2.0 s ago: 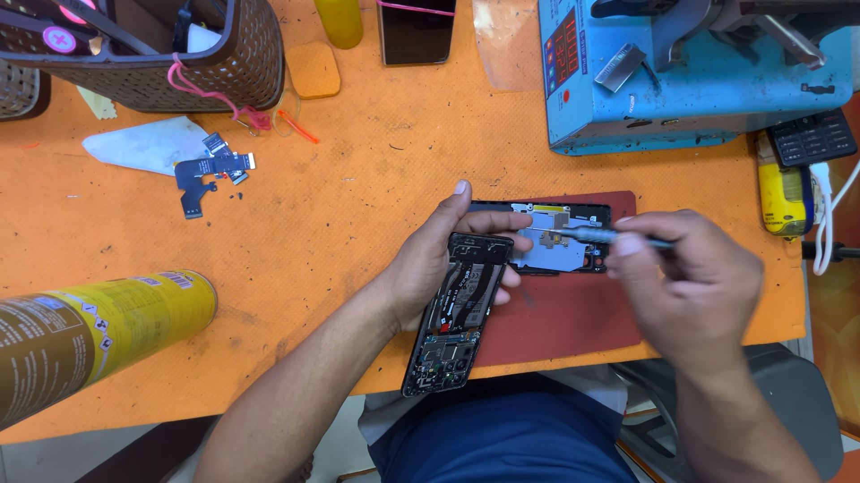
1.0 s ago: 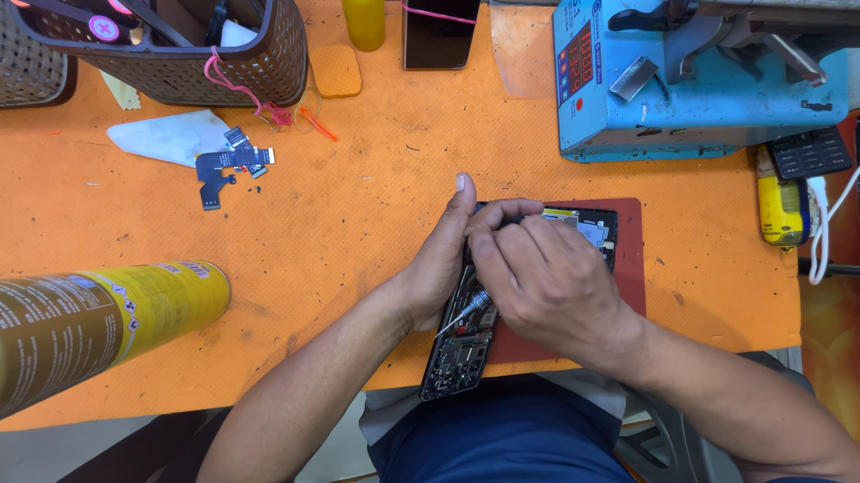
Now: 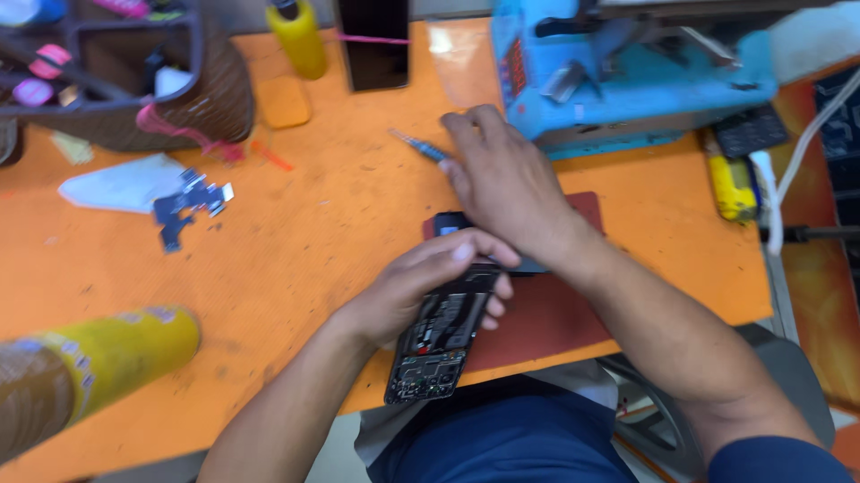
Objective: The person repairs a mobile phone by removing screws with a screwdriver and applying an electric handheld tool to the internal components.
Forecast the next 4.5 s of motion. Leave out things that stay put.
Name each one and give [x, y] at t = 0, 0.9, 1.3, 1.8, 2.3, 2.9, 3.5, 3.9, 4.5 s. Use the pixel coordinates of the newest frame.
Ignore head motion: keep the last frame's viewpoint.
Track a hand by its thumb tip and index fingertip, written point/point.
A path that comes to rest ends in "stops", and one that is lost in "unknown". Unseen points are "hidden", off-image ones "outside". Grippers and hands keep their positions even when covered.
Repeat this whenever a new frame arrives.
opened black smartphone with exposed internals: [443, 326] [451, 273] [497, 349] [485, 285] [478, 277] [444, 274] [458, 282] [456, 278] [459, 286]
small grey precision screwdriver: [433, 153] [411, 171] stops
yellow and blue electric rotary tool: [732, 185] [732, 185] [732, 185] [719, 181] [704, 257] [668, 328] [581, 378] [538, 357] [551, 345]
left hand: [464, 244]/[506, 260] [327, 214]/[422, 171] [500, 348]/[544, 362] [463, 253]/[528, 273] [457, 242]/[517, 253] [406, 206]/[493, 240] [425, 217]/[512, 245] [421, 213]/[511, 235] [420, 216]/[516, 242]
right hand: [442, 163]/[448, 128] [519, 260]/[487, 244] [561, 288]/[548, 253] [699, 205]/[743, 180] [693, 307]/[727, 274] [667, 324]/[668, 300] [608, 390]/[557, 332] [573, 383]/[525, 295] [576, 380]/[548, 277]

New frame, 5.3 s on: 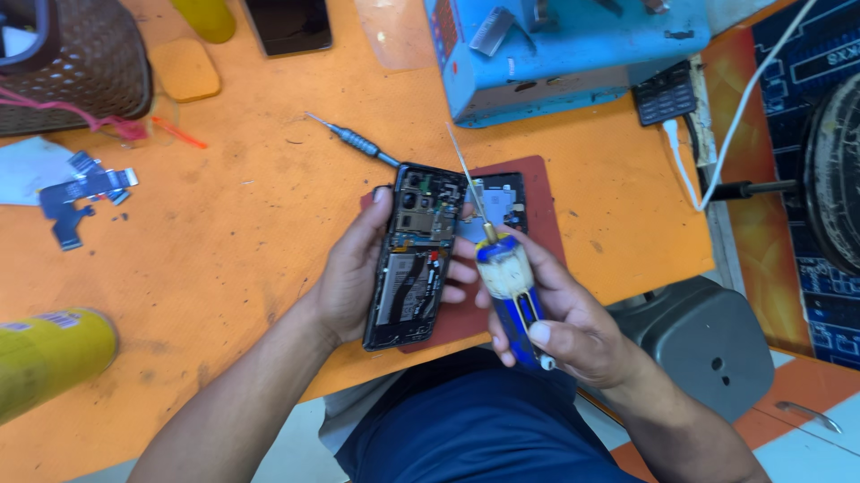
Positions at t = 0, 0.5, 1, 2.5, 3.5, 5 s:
yellow and blue electric rotary tool: [512, 295] [516, 312] [506, 307] stops
left hand: [377, 187]/[466, 208] [391, 197]/[467, 210] [391, 199]/[463, 211] [389, 198]/[462, 210] [393, 196]/[466, 209] [403, 207]/[473, 222]
right hand: [545, 329]/[507, 233] [526, 339]/[508, 270] [527, 333]/[497, 280] [528, 330]/[499, 274] [527, 332]/[501, 276] [528, 327]/[505, 283]

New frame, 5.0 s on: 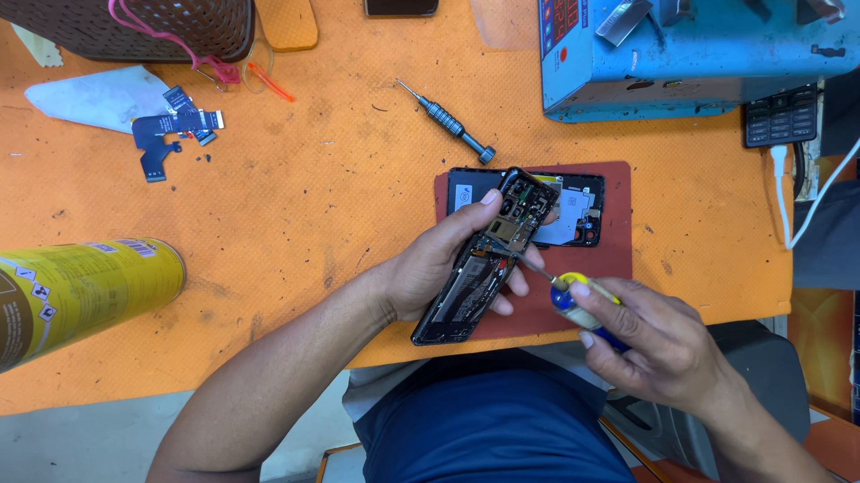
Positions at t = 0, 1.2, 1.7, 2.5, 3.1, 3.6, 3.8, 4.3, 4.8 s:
yellow and blue electric rotary tool: [583, 309] [576, 317] [570, 329] [577, 326] stops
left hand: [486, 190]/[549, 217] [484, 188]/[544, 210] [483, 187]/[542, 213] [481, 189]/[533, 228] stops
right hand: [587, 335]/[578, 285] [587, 346]/[567, 296] [579, 356]/[559, 308] [586, 360]/[563, 309] [590, 362]/[570, 307] [588, 366]/[569, 308] stops

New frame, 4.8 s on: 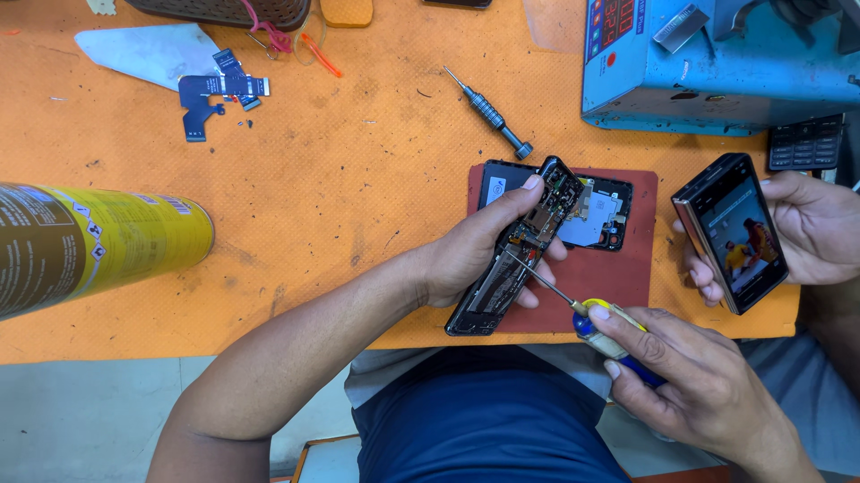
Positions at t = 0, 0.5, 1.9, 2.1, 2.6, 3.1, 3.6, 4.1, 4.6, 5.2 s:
yellow and blue electric rotary tool: [605, 331] [606, 332] [606, 328] [601, 335] [596, 335] [596, 334] [594, 337] [593, 340] [567, 388] [592, 338]
right hand: [611, 373]/[601, 309] [616, 374]/[603, 310] [616, 366]/[600, 307] [610, 372]/[591, 314] [608, 374]/[592, 318] [606, 373]/[592, 315] [606, 375]/[591, 320] [609, 380]/[589, 326] [596, 412]/[565, 377] [604, 377]/[591, 317]

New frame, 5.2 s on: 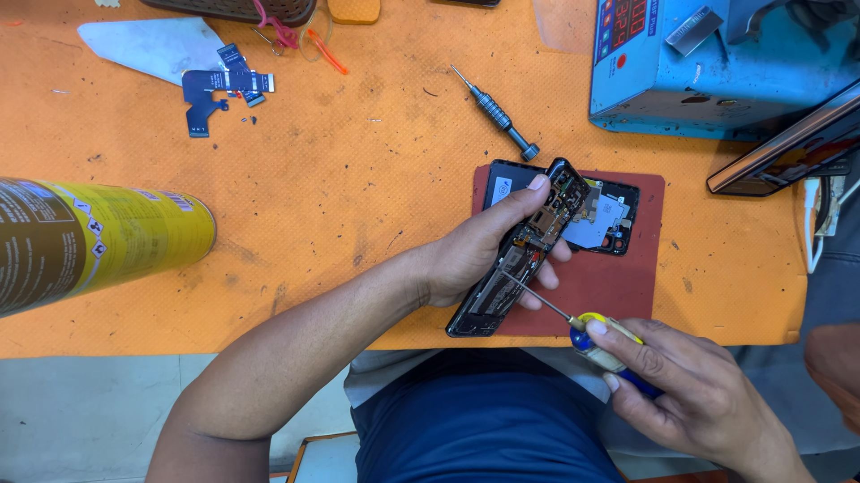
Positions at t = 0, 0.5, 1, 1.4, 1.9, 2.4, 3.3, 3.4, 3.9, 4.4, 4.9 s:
yellow and blue electric rotary tool: [602, 345] [596, 339] [594, 342] [593, 345] [593, 345] [589, 349] [574, 360] [574, 362] [573, 355] [569, 366] [568, 353]
left hand: [536, 181]/[573, 233] [531, 178]/[572, 229] [534, 177]/[573, 234] [534, 178]/[573, 233] [531, 177]/[569, 234] [531, 176]/[570, 231] [525, 169]/[569, 225] [524, 170]/[570, 220] [520, 167]/[573, 218] [512, 160]/[574, 217] [516, 166]/[578, 214]
right hand: [613, 385]/[602, 325] [607, 378]/[598, 321] [603, 378]/[593, 323] [601, 382]/[590, 327] [600, 380]/[589, 325] [599, 381]/[587, 330] [591, 392]/[568, 341] [591, 394]/[567, 344] [586, 390]/[570, 341] [587, 395]/[565, 348] [581, 389]/[564, 338]

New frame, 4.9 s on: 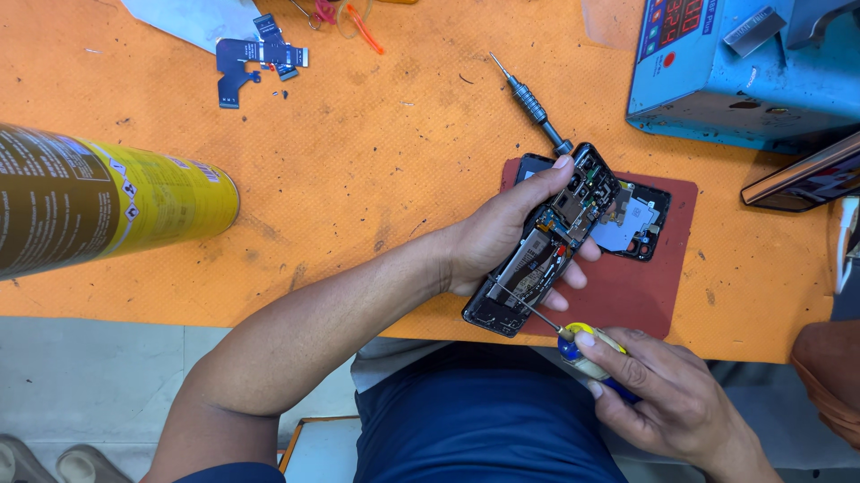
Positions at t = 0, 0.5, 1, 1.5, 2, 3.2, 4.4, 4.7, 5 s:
yellow and blue electric rotary tool: [590, 354] [591, 356] [588, 360] [592, 361] [578, 383] [589, 368] [577, 371] stops
left hand: [558, 158]/[614, 213] [559, 157]/[610, 216] [560, 158]/[610, 214] [560, 158]/[600, 221] [562, 160]/[597, 233] [566, 165]/[607, 221] [561, 156]/[616, 226] [556, 152]/[617, 223] [555, 150]/[622, 216]
right hand: [599, 391]/[588, 339] [601, 392]/[588, 339] [600, 394]/[588, 343] [604, 395]/[593, 343] [600, 421]/[577, 373] [603, 402]/[587, 350] [591, 402]/[570, 354] stops

